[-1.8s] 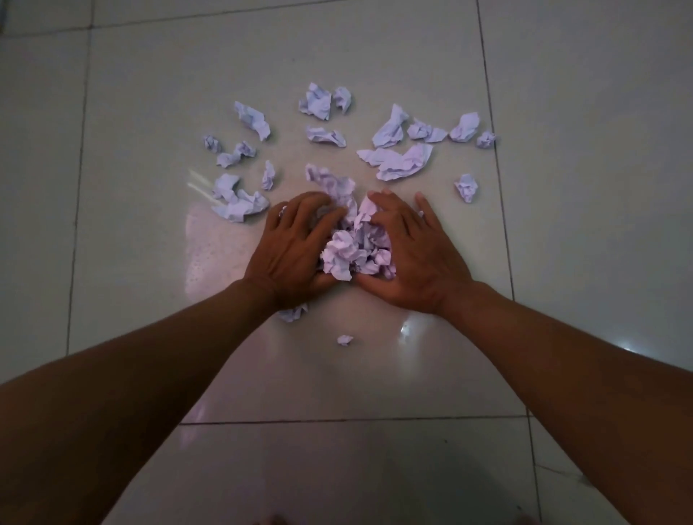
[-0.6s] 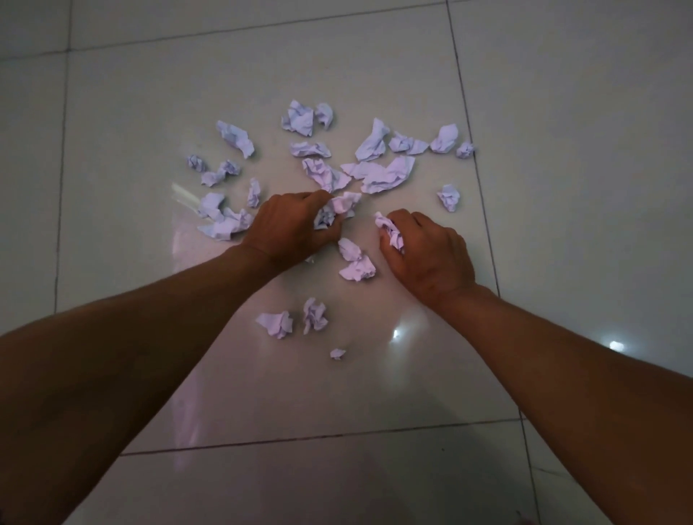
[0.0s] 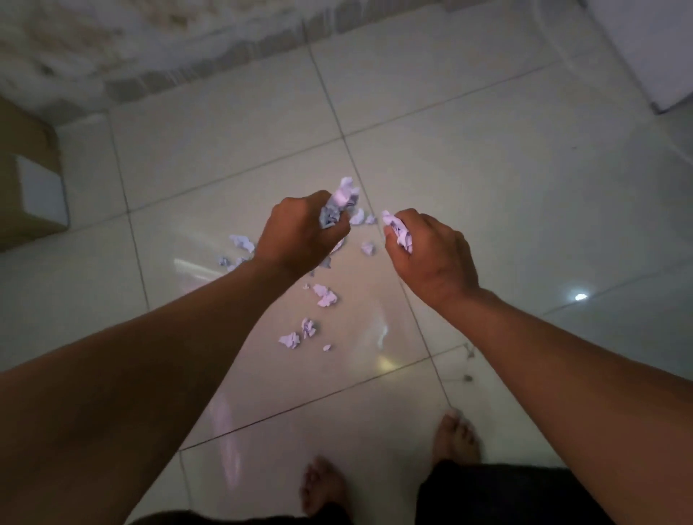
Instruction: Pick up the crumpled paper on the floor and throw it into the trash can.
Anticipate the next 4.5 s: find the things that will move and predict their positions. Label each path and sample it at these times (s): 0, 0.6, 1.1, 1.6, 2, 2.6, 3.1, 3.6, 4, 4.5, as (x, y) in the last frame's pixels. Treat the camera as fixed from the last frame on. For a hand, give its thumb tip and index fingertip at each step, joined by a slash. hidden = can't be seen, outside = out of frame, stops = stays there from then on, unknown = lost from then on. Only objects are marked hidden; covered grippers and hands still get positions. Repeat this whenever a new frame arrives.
handful of crumpled white paper: (338, 205) hidden hidden hidden hidden outside outside outside stops
handful of crumpled white paper: (398, 231) hidden hidden hidden hidden outside outside outside stops

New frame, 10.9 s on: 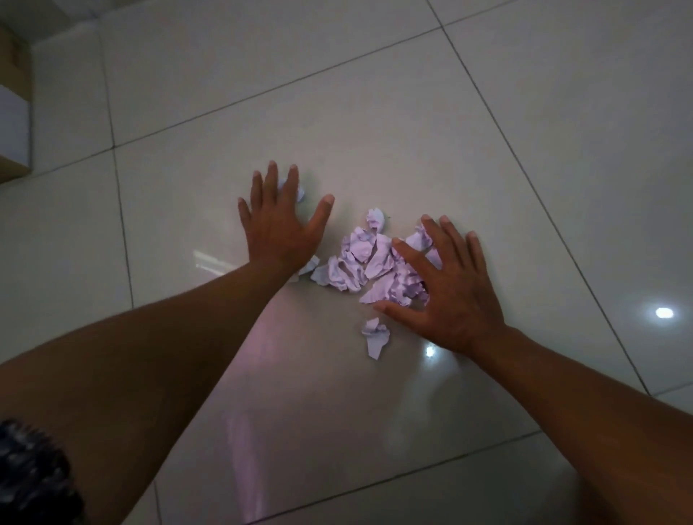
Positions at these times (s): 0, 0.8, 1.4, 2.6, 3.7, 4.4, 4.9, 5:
bunch of crumpled white paper scraps: (338, 268) (329, 251) (349, 254) (363, 264) (369, 254) (372, 261) (360, 244) (356, 243)
bunch of crumpled white paper scraps: (398, 273) (390, 270) (394, 270) (408, 264) (403, 265) (400, 270) (405, 258) (406, 254)
left hand: (325, 198)/(292, 168) (349, 297)/(318, 213) (365, 275)/(352, 215) (379, 273)/(372, 236) (373, 258)/(381, 220) (384, 272)/(375, 239) (356, 251)/(371, 215) (356, 249)/(375, 226)
right hand: (380, 302)/(398, 240) (371, 302)/(387, 229) (372, 296)/(382, 227) (398, 269)/(399, 233) (390, 259)/(397, 221) (391, 276)/(398, 240) (400, 260)/(392, 236) (403, 251)/(400, 246)

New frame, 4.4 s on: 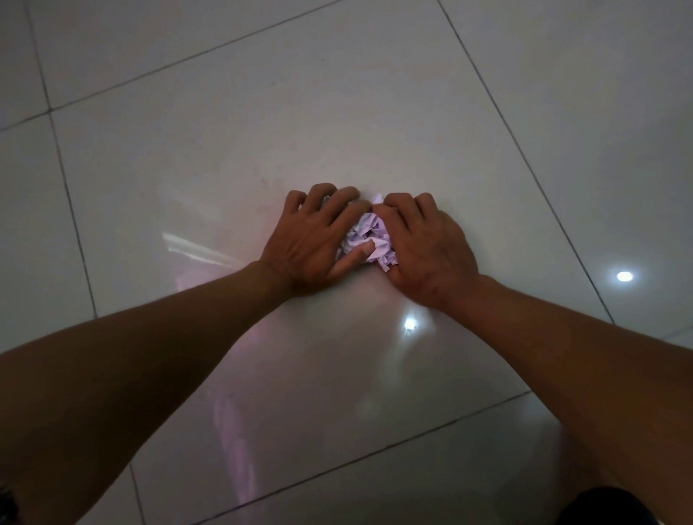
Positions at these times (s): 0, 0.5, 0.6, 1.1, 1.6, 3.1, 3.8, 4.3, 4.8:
bunch of crumpled white paper scraps: (355, 231) (341, 213) (336, 212) (337, 220) (325, 206) (334, 216) (385, 167) hidden hidden
bunch of crumpled white paper scraps: (383, 240) (388, 229) (388, 225) (387, 233) (369, 208) (395, 246) (501, 141) hidden hidden
left hand: (368, 241)/(357, 207) (337, 220)/(352, 181) (337, 218)/(356, 192) (354, 224)/(341, 214) (344, 195)/(327, 200) (361, 209)/(338, 228) (426, 152)/(390, 185) unknown
right hand: (376, 246)/(382, 207) (384, 228)/(375, 202) (387, 218)/(383, 213) (374, 230)/(380, 210) (362, 207)/(371, 183) (389, 244)/(373, 204) (500, 134)/(501, 136) unknown

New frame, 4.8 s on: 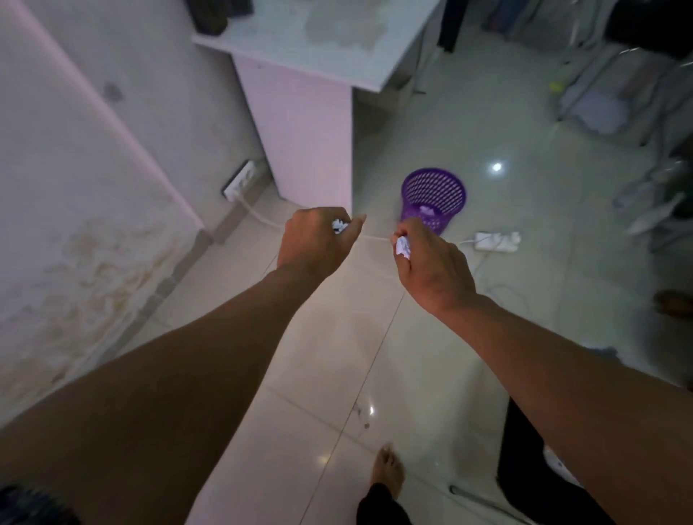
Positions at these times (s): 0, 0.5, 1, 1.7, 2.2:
bunch of crumpled white paper scraps: (340, 226) (469, 104) (484, 64) (450, 138) (427, 175)
bunch of crumpled white paper scraps: (403, 247) (537, 120) (528, 82) (476, 142) (451, 177)
left hand: (361, 215)/(342, 242) (497, 94)/(470, 117) (506, 51)/(484, 75) (455, 136)/(450, 141) (433, 169)/(431, 180)
right hand: (397, 245)/(404, 242) (524, 126)/(538, 112) (522, 84)/(528, 76) (472, 140)/(475, 140) (450, 174)/(450, 177)

